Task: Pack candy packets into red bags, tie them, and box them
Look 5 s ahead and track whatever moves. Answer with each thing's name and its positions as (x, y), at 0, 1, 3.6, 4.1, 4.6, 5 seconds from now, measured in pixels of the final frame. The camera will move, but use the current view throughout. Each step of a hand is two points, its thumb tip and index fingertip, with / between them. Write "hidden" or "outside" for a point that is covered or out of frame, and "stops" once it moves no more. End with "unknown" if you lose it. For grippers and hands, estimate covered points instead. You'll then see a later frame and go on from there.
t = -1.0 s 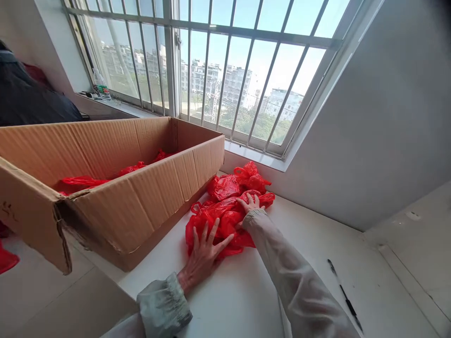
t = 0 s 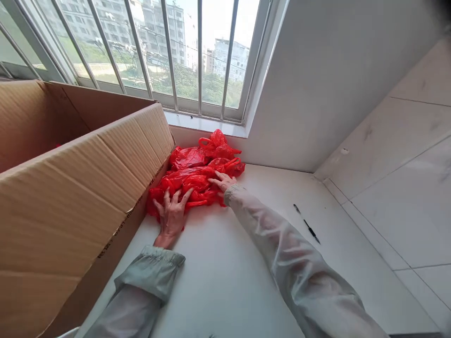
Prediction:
bunch of red plastic bags: (197, 182) (214, 204) (229, 172) (269, 150) (262, 144) (268, 148)
left hand: (182, 206)/(190, 189) (205, 210)/(211, 205) (201, 200)/(200, 191) (238, 168)/(244, 164) (226, 204)/(232, 173) (243, 187)/(250, 168)
right hand: (217, 195)/(207, 181) (264, 273)/(269, 250) unknown

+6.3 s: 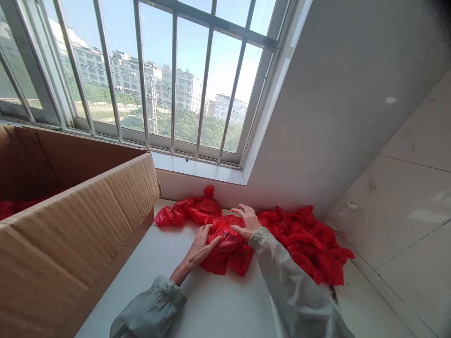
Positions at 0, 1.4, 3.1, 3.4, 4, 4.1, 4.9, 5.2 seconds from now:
red plastic bag: (227, 242) (271, 223) (273, 234) stops
red plastic bag: (192, 210) (215, 226) hidden (221, 229) outside outside outside outside
left hand: (218, 236)/(215, 230) (207, 237)/(214, 216) unknown
right hand: (234, 231)/(230, 212) (260, 221)/(265, 214) outside unknown

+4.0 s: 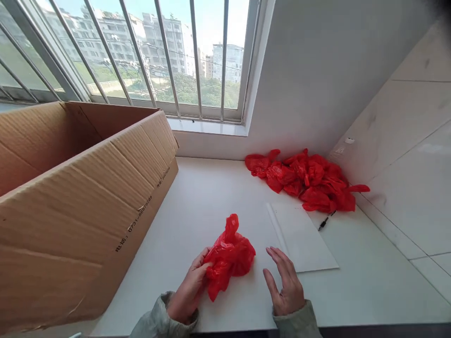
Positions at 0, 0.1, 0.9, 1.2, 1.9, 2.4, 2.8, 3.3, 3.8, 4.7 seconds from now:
red plastic bag: (228, 257) (227, 262) (225, 259) (221, 264) (223, 275) (226, 281) (226, 280) (230, 280) (223, 283) (238, 298)
left hand: (215, 254)/(221, 248) (211, 261)/(211, 248) (224, 260)/(232, 252) (214, 259)/(219, 259) (218, 264)/(225, 268) (216, 284)/(221, 270) (200, 267)/(201, 271) (194, 290)/(199, 276) (179, 329)/(187, 295) (222, 319)/(228, 303)
right hand: (267, 271)/(266, 250) (255, 269)/(254, 247) (233, 260)/(233, 239) (232, 258)/(228, 257) (236, 260)/(233, 262) (239, 271)/(235, 258) (247, 257)/(244, 260) (259, 258)/(262, 249) (270, 299)/(268, 288) (242, 334)/(236, 269)

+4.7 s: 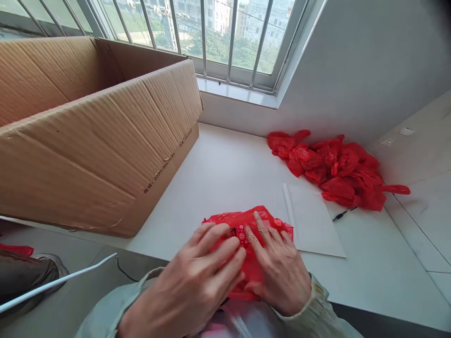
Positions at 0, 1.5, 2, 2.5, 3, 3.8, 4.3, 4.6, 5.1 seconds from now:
red plastic bag: (247, 249) (240, 240) stops
red candy packet: hidden (228, 228) (233, 230) (224, 231) (225, 226) (228, 237) (231, 234) (233, 234) (233, 238)
left hand: (235, 259)/(240, 249) (211, 235)/(209, 248) (225, 230)/(233, 229) (209, 224)/(223, 224) (219, 226)/(226, 223) (223, 232)/(224, 239) (219, 232)/(218, 235) (223, 234)/(224, 234) (225, 238)/(227, 236)
right hand: (243, 276)/(246, 227) (274, 246)/(271, 222) (234, 242)/(240, 218) (248, 242)/(242, 222) (229, 238)/(231, 220) (228, 238)/(228, 235) (227, 241)/(229, 229) (230, 242)/(230, 232) (230, 239)/(228, 235)

